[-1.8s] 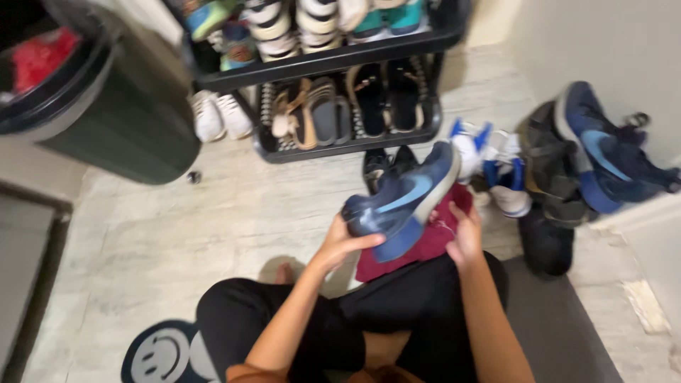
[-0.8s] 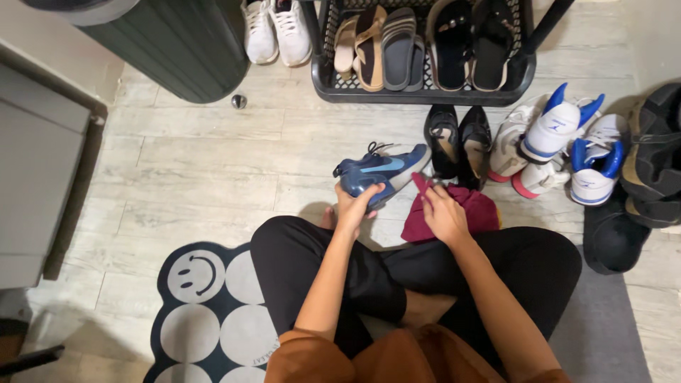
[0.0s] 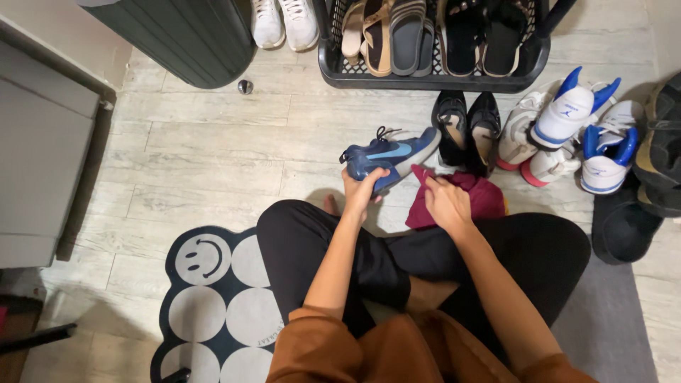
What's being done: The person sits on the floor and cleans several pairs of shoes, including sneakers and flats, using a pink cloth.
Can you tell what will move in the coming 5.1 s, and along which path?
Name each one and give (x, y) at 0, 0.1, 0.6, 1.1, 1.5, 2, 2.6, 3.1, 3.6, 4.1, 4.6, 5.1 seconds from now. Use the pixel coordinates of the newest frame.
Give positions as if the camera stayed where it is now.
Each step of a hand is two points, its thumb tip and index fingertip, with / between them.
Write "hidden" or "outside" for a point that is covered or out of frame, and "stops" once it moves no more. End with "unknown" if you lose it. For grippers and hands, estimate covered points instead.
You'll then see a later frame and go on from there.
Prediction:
navy blue Nike sneaker: (389, 159) (391, 158) (389, 165) (391, 163) (387, 167) (394, 171) (394, 172) (399, 175) (397, 183) (399, 177) (398, 177) (386, 174)
left hand: (385, 171)/(358, 164) (384, 169)/(366, 163) (383, 174)/(374, 170) (385, 174)/(361, 169) (387, 179)/(372, 175) (390, 196)/(362, 165) (385, 193)/(348, 161) (385, 216)/(369, 158) (380, 223)/(377, 158) (388, 213)/(355, 159) (386, 209)/(364, 158) (384, 208)/(350, 157)
right hand: (427, 191)/(427, 183) (425, 193)/(424, 185) (421, 191)/(420, 183) (413, 200)/(413, 191) (427, 191)/(428, 179) (423, 194)/(427, 183) (426, 196)/(429, 185) (431, 192)/(441, 182) (432, 190)/(433, 176) (435, 193)/(442, 175) (430, 188)/(438, 173) (410, 194)/(402, 173)

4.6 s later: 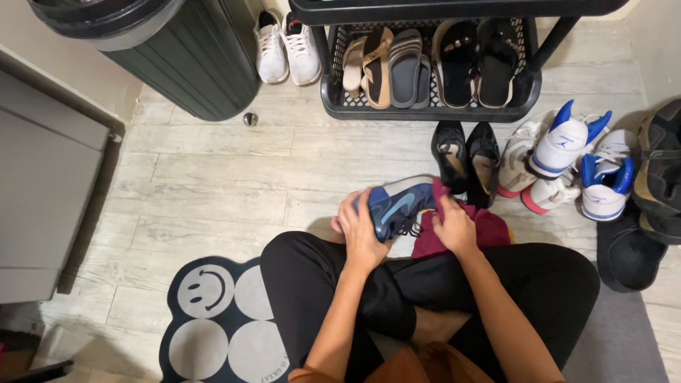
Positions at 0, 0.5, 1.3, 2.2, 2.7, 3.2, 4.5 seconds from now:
navy blue Nike sneaker: (402, 206) (393, 204) (392, 206) (407, 187) (446, 183) (434, 202) (397, 211)
left hand: (391, 238)/(368, 188) (389, 237)/(354, 187) (391, 235)/(366, 187) (417, 223)/(382, 147) (456, 211)/(439, 146) (421, 235)/(420, 179) (362, 208)/(369, 193)
right hand: (434, 215)/(441, 200) (414, 222)/(405, 202) (406, 226)/(390, 203) (435, 221)/(441, 192) (467, 213)/(460, 188) (461, 223)/(458, 189) (436, 239)/(439, 209)

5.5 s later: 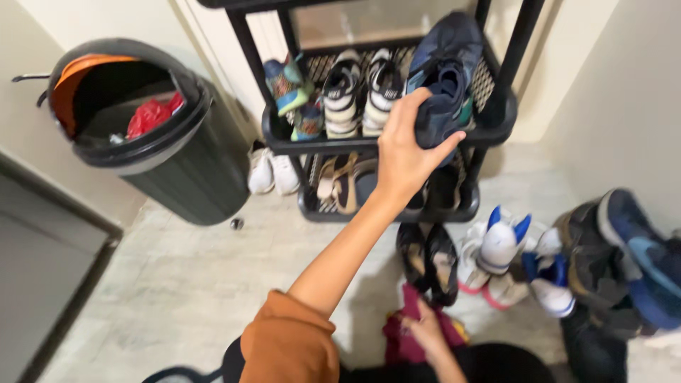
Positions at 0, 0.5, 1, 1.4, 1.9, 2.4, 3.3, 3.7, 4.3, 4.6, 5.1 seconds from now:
navy blue Nike sneaker: (445, 80) (424, 65) (426, 65) (430, 60) (430, 60) (430, 60) hidden hidden hidden hidden hidden
navy blue Nike sneaker: (644, 255) (644, 255) (644, 255) (644, 255) (644, 255) (671, 248) (371, 303) (372, 291) (371, 285) (354, 292) (360, 294)
dark pink cloth: (417, 332) (455, 253) (442, 254) (452, 267) (451, 308) (456, 308) (431, 323) (428, 322) (420, 324) stops
left hand: (459, 134)/(424, 93) (456, 85)/(436, 39) (451, 96)/(424, 34) (476, 200)/(473, 156) outside outside/(665, 252) (362, 316)/(354, 289) (358, 320)/(341, 294) (365, 324)/(338, 294) (341, 303)/(326, 299) (343, 298)/(335, 300)
right hand: (403, 318)/(410, 293) (478, 168)/(483, 138) (471, 158)/(473, 130) (471, 254)/(496, 223) (511, 285)/(507, 278) (514, 286)/(505, 280) (471, 291)/(460, 274) (475, 289)/(461, 280) (460, 289)/(449, 292) (458, 284)/(447, 290) (379, 321)/(381, 317)

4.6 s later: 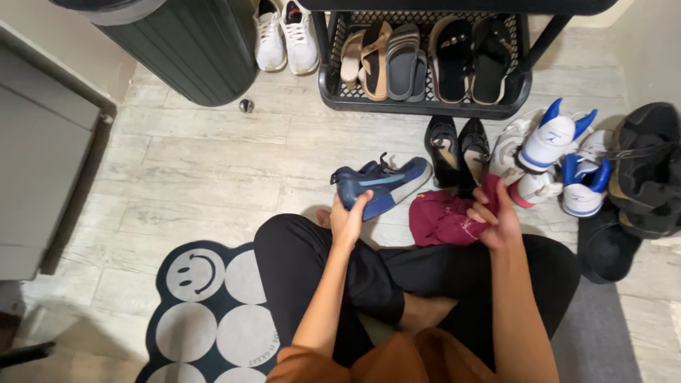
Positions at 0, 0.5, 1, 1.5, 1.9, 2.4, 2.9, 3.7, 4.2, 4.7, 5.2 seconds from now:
navy blue Nike sneaker: (381, 185) (386, 186) (384, 182) (384, 187) (387, 189) (394, 192) (390, 197) (392, 203) (388, 199) (392, 198) (378, 190)
left hand: (373, 195)/(354, 190) (375, 190)/(362, 192) (383, 190)/(371, 188) (380, 191)/(370, 186) (385, 197)/(365, 190) (394, 206)/(364, 195) (389, 209)/(364, 199) (389, 216)/(371, 205) (385, 210)/(365, 205) (391, 213)/(367, 201) (375, 195)/(366, 198)
right hand: (501, 182)/(487, 187) (410, 214)/(411, 210) (412, 216)/(409, 208) (414, 219)/(409, 209) (435, 200)/(435, 185) (435, 204)/(433, 190) (435, 207)/(433, 192) (441, 199)/(438, 186) (441, 193)/(437, 181) (440, 198)/(437, 183) (411, 220)/(405, 210)

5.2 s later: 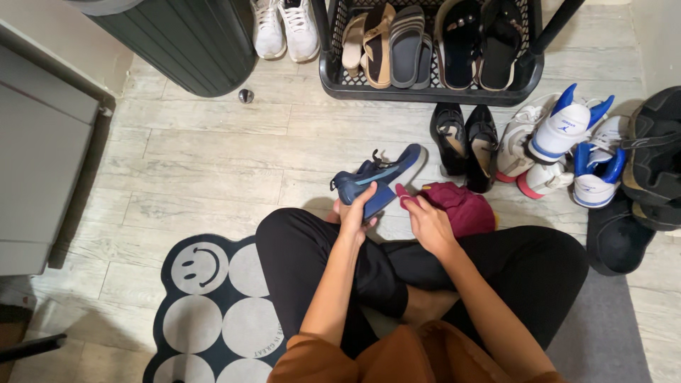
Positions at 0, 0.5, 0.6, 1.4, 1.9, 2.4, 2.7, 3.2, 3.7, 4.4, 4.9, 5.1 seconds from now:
navy blue Nike sneaker: (380, 180) (385, 174) (389, 175) (394, 174) (399, 176) (386, 180) (386, 178) (380, 172) (376, 169) stops
left hand: (377, 185)/(367, 188) (381, 180)/(373, 184) (383, 180)/(374, 186) (386, 184)/(376, 182) (387, 183)/(368, 176) (388, 185)/(394, 183) (385, 187)/(392, 180) (403, 209)/(396, 188) (394, 198)/(388, 197) (393, 181)/(386, 197) stops
right hand: (414, 211)/(408, 200) (411, 210)/(404, 205) (417, 205)/(411, 197) (399, 223)/(394, 215) (399, 215)/(425, 182) (410, 207)/(422, 198) (418, 202)/(423, 201) (410, 215)/(410, 199) (410, 220)/(404, 197) (408, 217)/(405, 195) (408, 219)/(402, 198) (408, 214)/(404, 192)

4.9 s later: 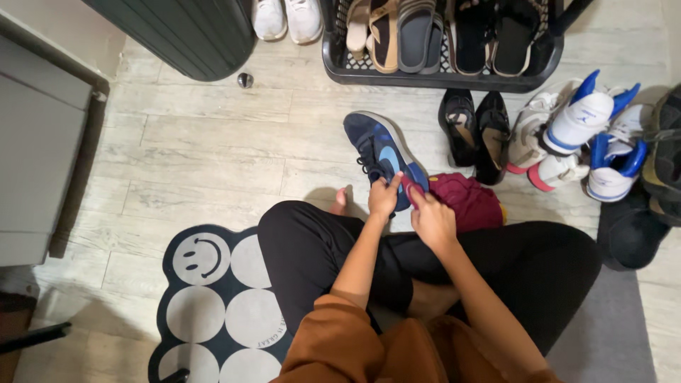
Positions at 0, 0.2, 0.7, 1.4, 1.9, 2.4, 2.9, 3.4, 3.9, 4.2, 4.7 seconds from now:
navy blue Nike sneaker: (384, 155) (383, 156) (381, 158) (381, 158) (385, 158) (381, 160) (413, 169) (405, 182) (404, 185) stops
dark pink cloth: (462, 200) (464, 201) (463, 202) (465, 204) (466, 203) (462, 204) (470, 204) (474, 203) (477, 202) (478, 202) (468, 202)
left hand: (401, 174)/(394, 191) (400, 173)/(392, 190) (397, 176)/(389, 190) (398, 176)/(389, 189) (400, 174)/(394, 192) (388, 167)/(395, 173) (401, 169)/(415, 170) (393, 187)/(402, 186) (392, 194)/(398, 196) (362, 189)/(371, 189) (400, 191)/(355, 179)
right hand: (418, 211)/(412, 189) (418, 205)/(414, 182) (420, 207)/(417, 181) (422, 209)/(415, 185) (428, 217)/(419, 193) (420, 220)/(412, 203) (424, 217)/(422, 203) (420, 213)/(421, 201) (435, 202)/(434, 181) (436, 201)/(435, 178) (418, 212)/(412, 191)

